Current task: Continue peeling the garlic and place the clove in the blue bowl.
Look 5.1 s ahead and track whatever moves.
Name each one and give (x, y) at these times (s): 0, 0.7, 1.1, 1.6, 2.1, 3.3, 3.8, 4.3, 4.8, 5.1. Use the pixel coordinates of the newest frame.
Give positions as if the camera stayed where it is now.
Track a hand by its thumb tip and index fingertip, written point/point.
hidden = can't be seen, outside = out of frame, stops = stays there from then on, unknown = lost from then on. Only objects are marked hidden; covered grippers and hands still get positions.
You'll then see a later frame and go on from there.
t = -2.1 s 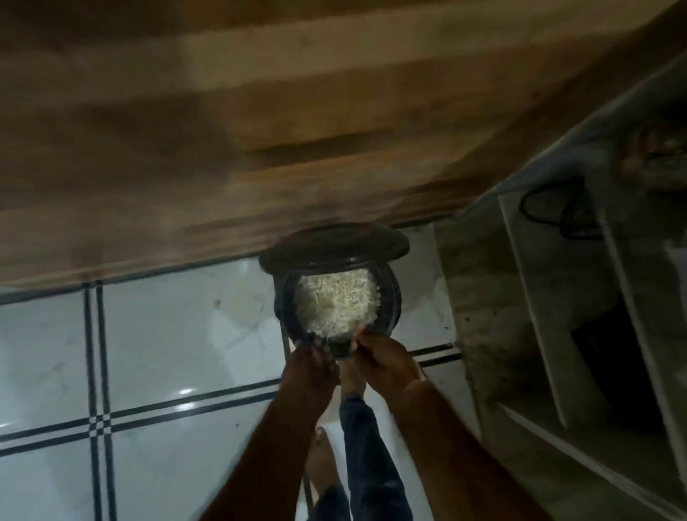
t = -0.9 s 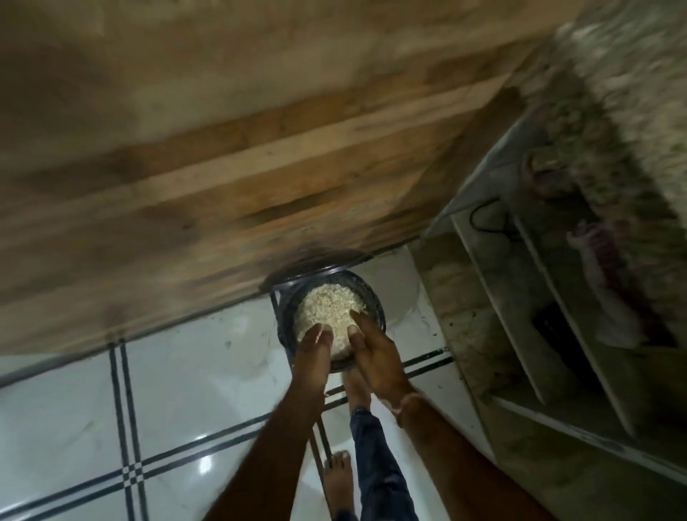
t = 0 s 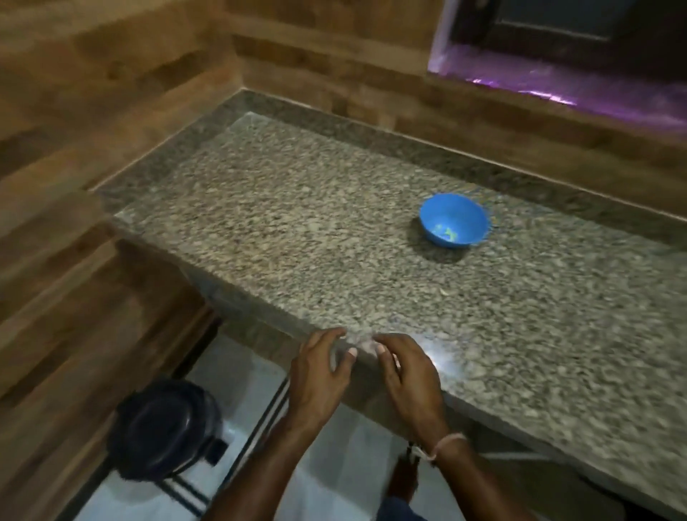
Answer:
small garlic clove: hidden (444, 291) (450, 263) hidden hidden hidden hidden hidden hidden hidden
left hand: (351, 349)/(347, 330) (440, 298)/(448, 287) (450, 264)/(453, 264) (467, 245)/(468, 235) (483, 311)/(482, 304) (493, 312)/(488, 319) (471, 339)/(459, 304) (473, 338)/(462, 304) (488, 313)/(490, 316) (492, 309)/(492, 313)
right hand: (381, 345)/(373, 339) (469, 310)/(468, 296) (465, 307)/(467, 295) (518, 307)/(515, 289) (522, 322)/(511, 311) (499, 313)/(497, 320) (487, 329)/(486, 334) (485, 332)/(487, 337) (493, 317)/(489, 327) (497, 312)/(496, 329)

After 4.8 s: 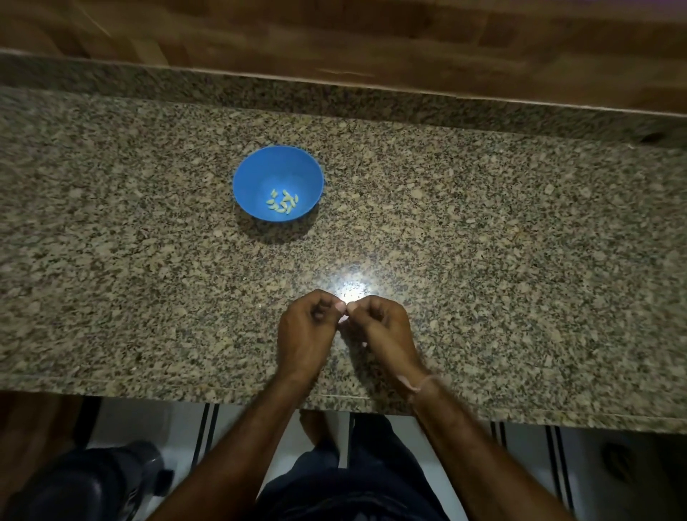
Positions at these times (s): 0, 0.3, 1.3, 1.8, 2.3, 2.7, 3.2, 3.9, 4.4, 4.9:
left hand: (341, 303)/(343, 308) (341, 301)/(340, 309) (338, 305)/(340, 317) (337, 307)/(340, 322) (336, 312)/(338, 317) (334, 315)/(338, 318) (336, 311)/(336, 316) (340, 298)/(342, 311) (343, 306)/(346, 307) (345, 308)/(350, 310)

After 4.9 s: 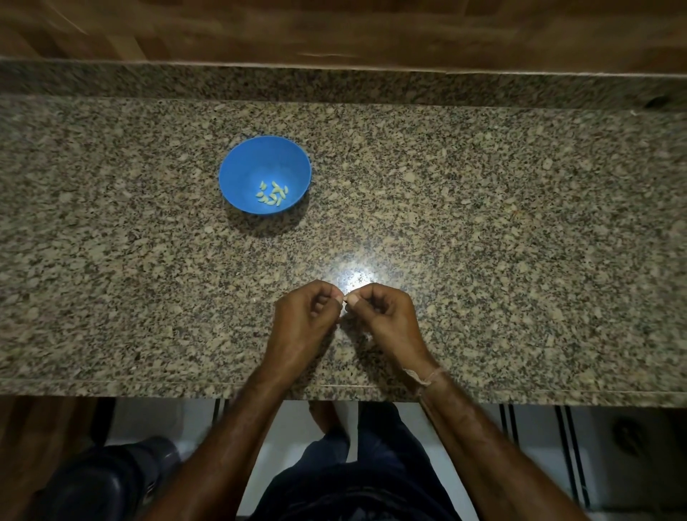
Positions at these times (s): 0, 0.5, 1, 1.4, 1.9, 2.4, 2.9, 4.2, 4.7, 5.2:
small garlic clove: (345, 299) (344, 297) (345, 297) (344, 295) (341, 293) (343, 291) (343, 288) (349, 284) stops
left hand: (337, 298)/(342, 299) (339, 295)/(341, 300) (336, 291)/(336, 303) (336, 291)/(338, 307) (333, 286)/(339, 291) (333, 287)/(341, 290) (335, 280)/(342, 302) (342, 283)/(347, 282) stops
right hand: (352, 296)/(347, 301) (350, 290)/(345, 304) (350, 296)/(349, 305) (347, 294)/(345, 308) (345, 285)/(343, 299) (348, 286)/(346, 293) (348, 286)/(348, 292) (353, 282)/(350, 283) stops

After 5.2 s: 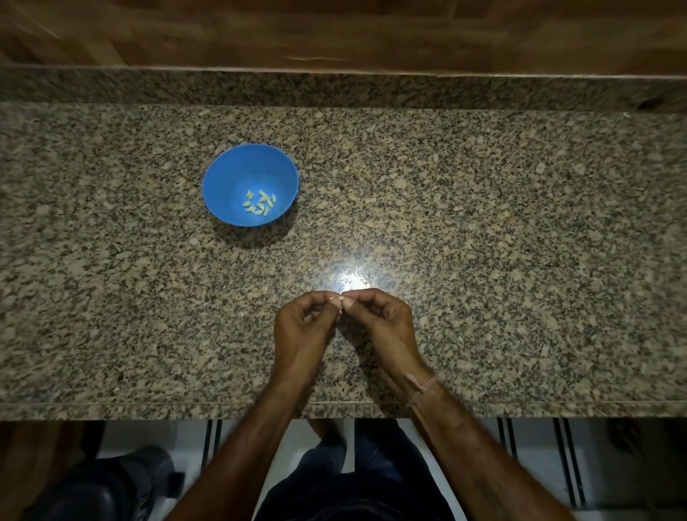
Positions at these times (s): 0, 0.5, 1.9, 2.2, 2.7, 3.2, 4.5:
left hand: (334, 302)/(339, 297) (334, 303)/(341, 301) (331, 298)/(338, 298) (337, 301)/(343, 295) (346, 303)/(346, 301) (335, 302)/(336, 303) (292, 313)/(297, 313)
right hand: (344, 302)/(343, 300) (346, 302)/(343, 300) (349, 295)/(346, 304) (347, 294)/(343, 306) (348, 295)/(346, 311) (347, 309)/(341, 306) (306, 255)/(304, 252)

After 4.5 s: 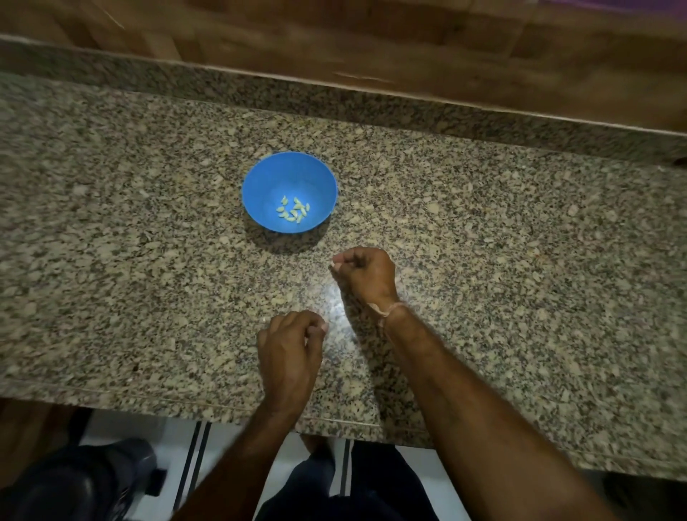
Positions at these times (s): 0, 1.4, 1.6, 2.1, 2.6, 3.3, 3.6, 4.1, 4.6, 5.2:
bits of garlic peel: hidden hidden hidden hidden hidden hidden hidden (301, 363) (300, 375) (275, 422)
left hand: (316, 325)/(322, 325) (280, 351)/(246, 323) (282, 355)/(248, 329) (295, 368)/(254, 354) (295, 392)/(249, 387) (302, 391)/(256, 384) (293, 387)/(263, 380) (277, 359)/(294, 341) (270, 363)/(283, 376) (240, 402)/(258, 423)
right hand: (335, 268)/(334, 264) (309, 344)/(327, 298) (356, 327)/(382, 286) (326, 336)/(324, 290) (280, 349)/(251, 308) (307, 367)/(296, 315) (316, 355)/(298, 347) (305, 352)/(303, 361) (333, 346)/(314, 343) (334, 376)/(322, 322)

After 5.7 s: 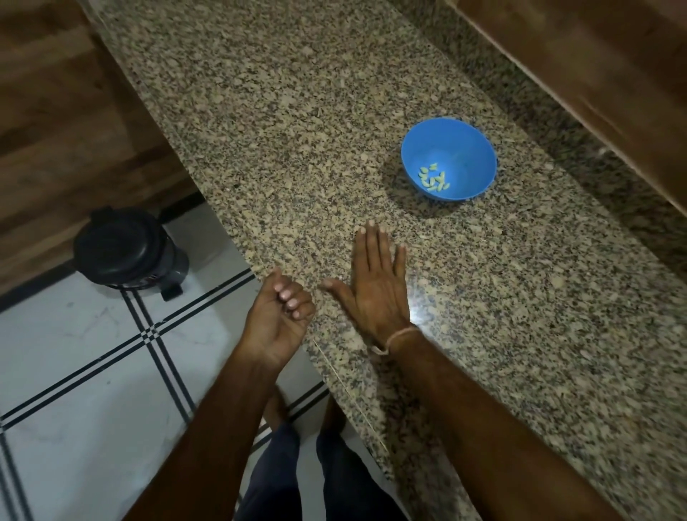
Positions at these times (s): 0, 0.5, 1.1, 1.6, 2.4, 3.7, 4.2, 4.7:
bits of garlic peel: (288, 305) (295, 311) (289, 305) (253, 293) outside hidden hidden hidden
left hand: (282, 267)/(281, 290) (289, 276)/(288, 297) (285, 268)/(282, 289) (251, 259)/(242, 280) outside unknown
right hand: (327, 275)/(367, 232) (325, 298)/(343, 257) (336, 281)/(332, 274) (307, 273)/(300, 287) (6, 220)/outside unknown

